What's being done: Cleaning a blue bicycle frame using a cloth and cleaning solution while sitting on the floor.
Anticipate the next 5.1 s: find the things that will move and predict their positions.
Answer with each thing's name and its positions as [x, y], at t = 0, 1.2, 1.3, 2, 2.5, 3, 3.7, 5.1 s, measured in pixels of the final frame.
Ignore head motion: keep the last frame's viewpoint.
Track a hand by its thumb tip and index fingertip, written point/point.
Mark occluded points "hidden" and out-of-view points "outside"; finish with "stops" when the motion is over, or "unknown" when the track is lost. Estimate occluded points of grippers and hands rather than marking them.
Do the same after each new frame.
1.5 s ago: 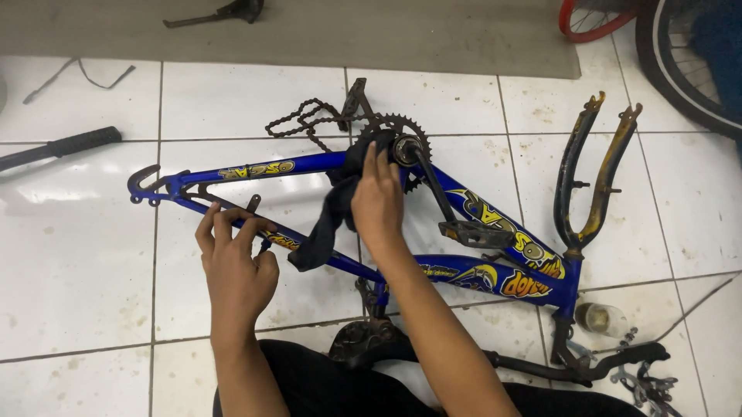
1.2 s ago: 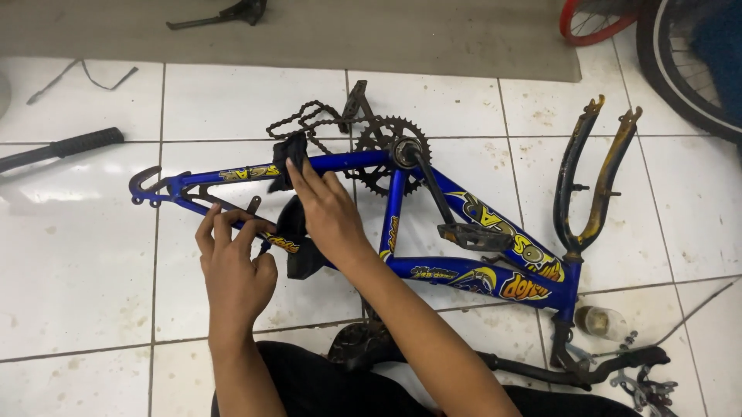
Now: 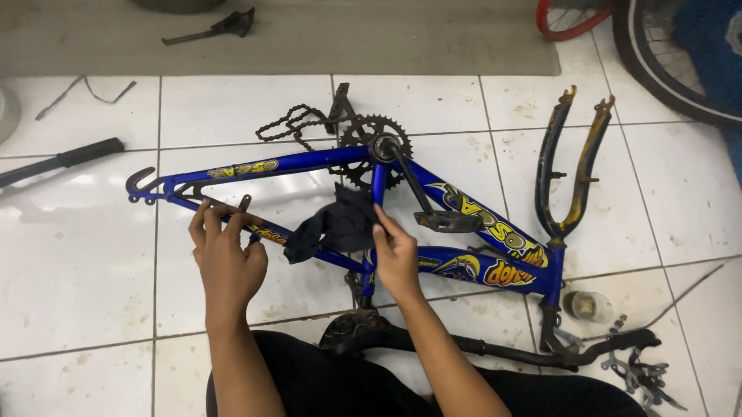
black cloth: [339, 222] [403, 165] [404, 161] [401, 173] [472, 200] [426, 159] [492, 232] [489, 212]
left hand: [251, 255]/[261, 230] [436, 257]/[446, 191] [456, 262]/[446, 192] [462, 247]/[443, 196] [462, 245]/[442, 195] [466, 242]/[442, 196] stops
right hand: [380, 228]/[378, 204] [395, 178]/[402, 144] [407, 184]/[407, 154] [401, 175]/[397, 148] [474, 229]/[474, 198] [419, 182]/[423, 158] [501, 232]/[511, 211] [475, 221]/[486, 199]

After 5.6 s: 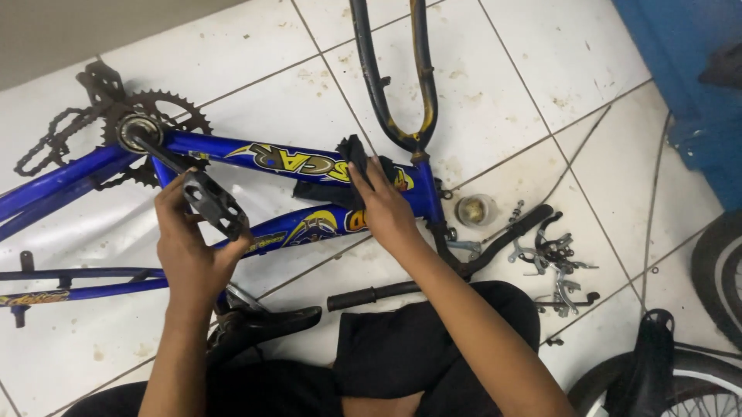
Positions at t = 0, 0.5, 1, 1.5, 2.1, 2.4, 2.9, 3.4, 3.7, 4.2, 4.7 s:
black cloth: [342, 176] [370, 186] [396, 195] [360, 205] [333, 218] [368, 211] [429, 236] [462, 224] [492, 228] [620, 260] [630, 274]
small clear plastic cup: [474, 210] [474, 210] [474, 210] [474, 210] [474, 210] [474, 210] [474, 210] [479, 213] [496, 216] [618, 243] [652, 256]
left hand: [249, 221]/[195, 187] [243, 228]/[197, 187] [238, 227]/[192, 191] [241, 229]/[199, 187] [241, 219]/[194, 186] [256, 233]/[161, 201] [450, 261]/[435, 218] [468, 236]/[471, 220] [499, 240]/[501, 228] [632, 258]/[645, 253] [665, 279]/[661, 268]
right hand: [371, 205]/[351, 165] [387, 209]/[372, 168] [409, 208]/[413, 200] [381, 213]/[374, 194] [351, 234]/[340, 220] [390, 223]/[387, 206] [440, 227]/[451, 229] [478, 231]/[489, 189] [497, 232]/[509, 197] [616, 250]/[650, 236] [682, 279]/[698, 259]

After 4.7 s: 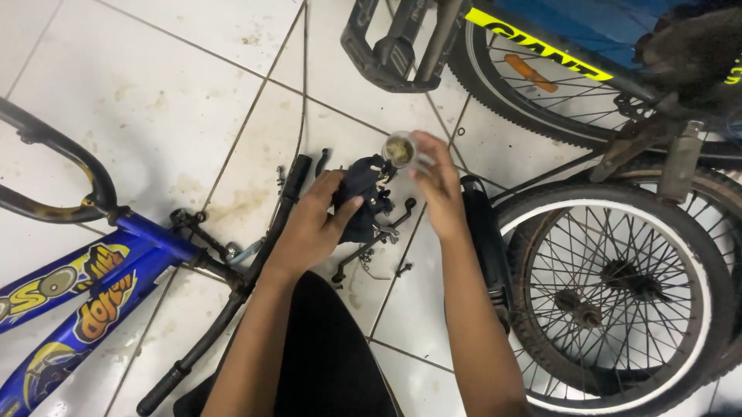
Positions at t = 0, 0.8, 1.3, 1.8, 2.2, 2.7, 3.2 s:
black cloth: [364, 195] [413, 144] [418, 146] stops
blue bicycle frame: [64, 319] [64, 319] [64, 319] [55, 335] [75, 331] [26, 308] outside
left hand: [358, 195]/[358, 181] [378, 231]/[379, 204] [267, 252]/[265, 233] [74, 404]/[13, 388] [41, 392]/[15, 382] outside outside
right hand: [407, 167]/[416, 133] [399, 147]/[429, 111] [269, 219]/[251, 194] [192, 276]/[192, 236] [167, 277]/[167, 254] [106, 243]/[98, 218] [58, 207]/[49, 185]

